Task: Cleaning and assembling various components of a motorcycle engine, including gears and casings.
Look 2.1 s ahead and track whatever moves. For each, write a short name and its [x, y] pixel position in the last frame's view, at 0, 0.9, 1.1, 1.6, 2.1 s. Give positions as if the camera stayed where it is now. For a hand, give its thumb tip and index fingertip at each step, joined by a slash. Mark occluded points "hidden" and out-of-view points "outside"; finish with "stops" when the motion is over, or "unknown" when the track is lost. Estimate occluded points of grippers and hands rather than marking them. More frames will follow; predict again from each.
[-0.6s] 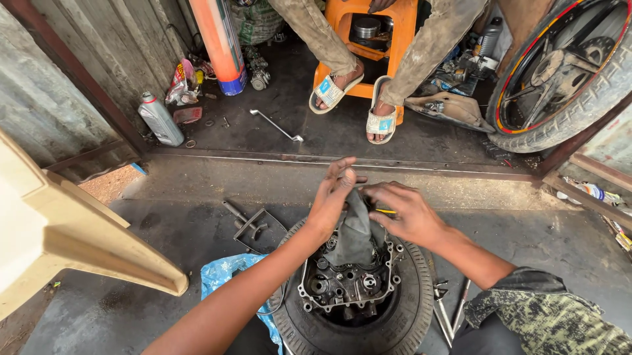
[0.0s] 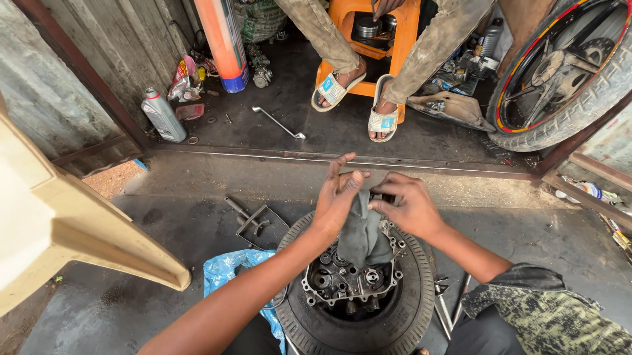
grey cleaning rag: [361, 233] [353, 228] [353, 231] [358, 231] [362, 216]
small metal engine part: [380, 197] [367, 205] [365, 205] [378, 194] [389, 186]
left hand: [361, 173]/[353, 155] [334, 161]/[348, 155] [336, 162]/[350, 157] [358, 171]/[357, 155] [368, 195]/[362, 155]
right hand: [369, 210]/[369, 191] [371, 219]/[362, 197] [369, 223]/[361, 199] [372, 202]/[379, 199] [383, 190]/[381, 187]

